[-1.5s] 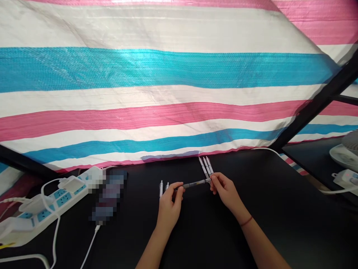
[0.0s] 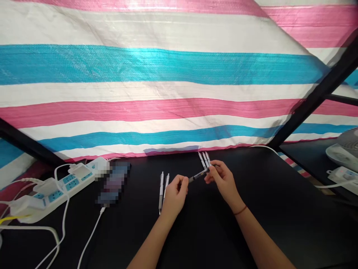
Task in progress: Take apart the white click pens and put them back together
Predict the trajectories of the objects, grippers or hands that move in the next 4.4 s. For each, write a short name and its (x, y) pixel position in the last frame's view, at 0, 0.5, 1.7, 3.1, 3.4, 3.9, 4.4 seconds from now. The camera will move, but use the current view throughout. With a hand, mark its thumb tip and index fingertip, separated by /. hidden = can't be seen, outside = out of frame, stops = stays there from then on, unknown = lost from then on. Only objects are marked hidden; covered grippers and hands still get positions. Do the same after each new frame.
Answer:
dark translucent click pen: (197, 176) (206, 183) (205, 185) (204, 187) (204, 189) (191, 175) (203, 167)
left hand: (187, 178)/(189, 186) (204, 191)/(207, 187) (204, 193)/(207, 189) (203, 193)/(207, 193) (204, 194)/(207, 194) (194, 182)/(194, 178) (192, 182)/(193, 175)
right hand: (211, 167)/(210, 165) (205, 174)/(205, 163) (207, 174)/(208, 166) (204, 174)/(207, 166) (205, 176)/(205, 168) (199, 180)/(197, 175) (208, 173)/(209, 179)

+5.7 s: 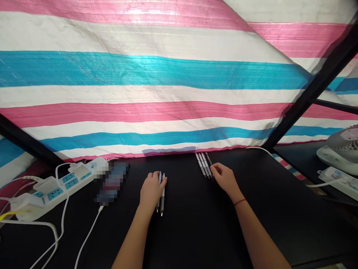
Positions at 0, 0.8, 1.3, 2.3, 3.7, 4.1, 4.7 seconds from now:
white click pen with grey grip: (163, 195) (179, 197) (189, 173) (187, 172) (190, 171) (169, 162) (174, 165)
left hand: (164, 177)/(160, 173) (185, 182)/(183, 189) (182, 176)/(184, 177) (177, 173)/(180, 176) (177, 173)/(179, 176) (163, 168)/(166, 164) (169, 168)/(169, 165)
right hand: (212, 167)/(212, 172) (197, 180)/(194, 170) (206, 166)/(206, 169) (206, 167)/(204, 168) (207, 166)/(208, 168) (216, 162)/(216, 161) (217, 161)/(216, 160)

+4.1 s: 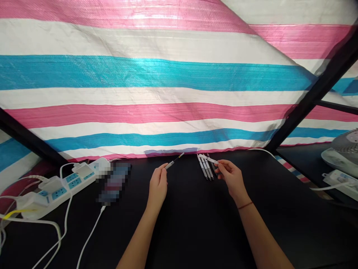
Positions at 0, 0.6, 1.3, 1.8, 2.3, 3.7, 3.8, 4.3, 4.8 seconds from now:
white click pen with grey grip: (171, 164) (176, 166) (191, 172) (190, 171) (190, 172) (200, 180) stops
left hand: (165, 169)/(168, 165) (171, 169)/(170, 166) (178, 174)/(180, 171) (177, 173)/(179, 170) (177, 173)/(179, 171) (197, 188)/(203, 192) (198, 190)/(204, 195) (199, 192)/(203, 197) (199, 193)/(202, 198)
right hand: (218, 164)/(218, 163) (219, 163)/(218, 162) (212, 166)/(210, 172) (211, 166)/(209, 169) (209, 169)/(209, 168) (204, 173)/(209, 160) (204, 173)/(208, 163) (203, 175)/(206, 165) (203, 175)/(207, 165)

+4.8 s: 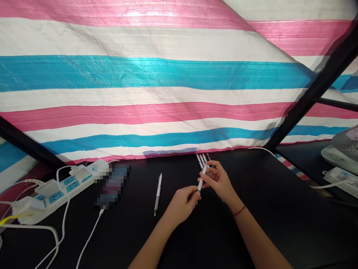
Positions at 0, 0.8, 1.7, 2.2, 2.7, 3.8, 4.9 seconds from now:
white click pen with grey grip: (201, 183) (201, 184) (200, 184) (200, 184) (201, 183) (199, 165) (197, 167)
white click pen with grey grip: (158, 194) (158, 194) (158, 194) (158, 194) (158, 194) (158, 194) (160, 186)
left hand: (199, 193)/(203, 199) (199, 194)/(203, 199) (199, 193)/(202, 200) (199, 193)/(201, 200) (199, 194)/(201, 200) (188, 180)/(189, 177) (163, 180)/(162, 177)
right hand: (202, 175)/(206, 166) (202, 175)/(206, 166) (203, 174)/(206, 165) (203, 174)/(206, 164) (203, 173)/(206, 162) (201, 175)/(202, 176) (210, 172)/(210, 172)

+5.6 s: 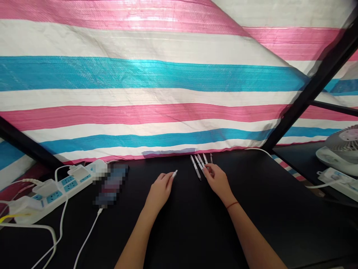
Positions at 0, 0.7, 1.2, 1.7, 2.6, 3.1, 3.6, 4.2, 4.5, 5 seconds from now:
white click pen with grey grip: (168, 182) (186, 182) (187, 182) (186, 180) (188, 179) (188, 177) (189, 178) (189, 178) (189, 178) (177, 172)
left hand: (172, 178)/(176, 175) (185, 184)/(188, 183) (185, 183)/(186, 187) (182, 181)/(184, 186) (184, 182)/(184, 187) (183, 181)/(182, 189) (184, 182)/(183, 189) (184, 181)/(182, 189) (184, 181)/(182, 188) (173, 174)/(177, 178)
right hand: (205, 169)/(204, 167) (197, 174)/(198, 182) (198, 176)/(197, 181) (202, 171)/(200, 170) (202, 170)/(203, 179) (206, 166)/(207, 176) (203, 167)/(203, 176) (203, 169)/(204, 175) (203, 169)/(203, 174) (212, 165)/(212, 164)

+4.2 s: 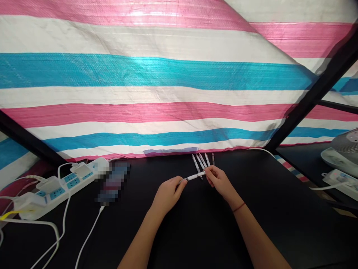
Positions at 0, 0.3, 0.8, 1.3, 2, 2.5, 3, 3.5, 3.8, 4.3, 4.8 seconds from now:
white click pen with grey grip: (191, 178) (191, 177) (179, 171) (176, 168) (190, 172) stops
left hand: (186, 181)/(184, 189) (185, 180)/(184, 188) (174, 173)/(178, 178) (171, 172)/(175, 169) (178, 176)/(183, 172) stops
right hand: (205, 169)/(206, 175) (205, 168)/(205, 174) (214, 164)/(214, 163) (218, 162)/(216, 161) (211, 166)/(208, 164) (209, 166)/(208, 174) (209, 166)/(208, 171) (209, 167)/(207, 168) (208, 166)/(209, 175) (208, 168)/(207, 168) (207, 168)/(208, 174)

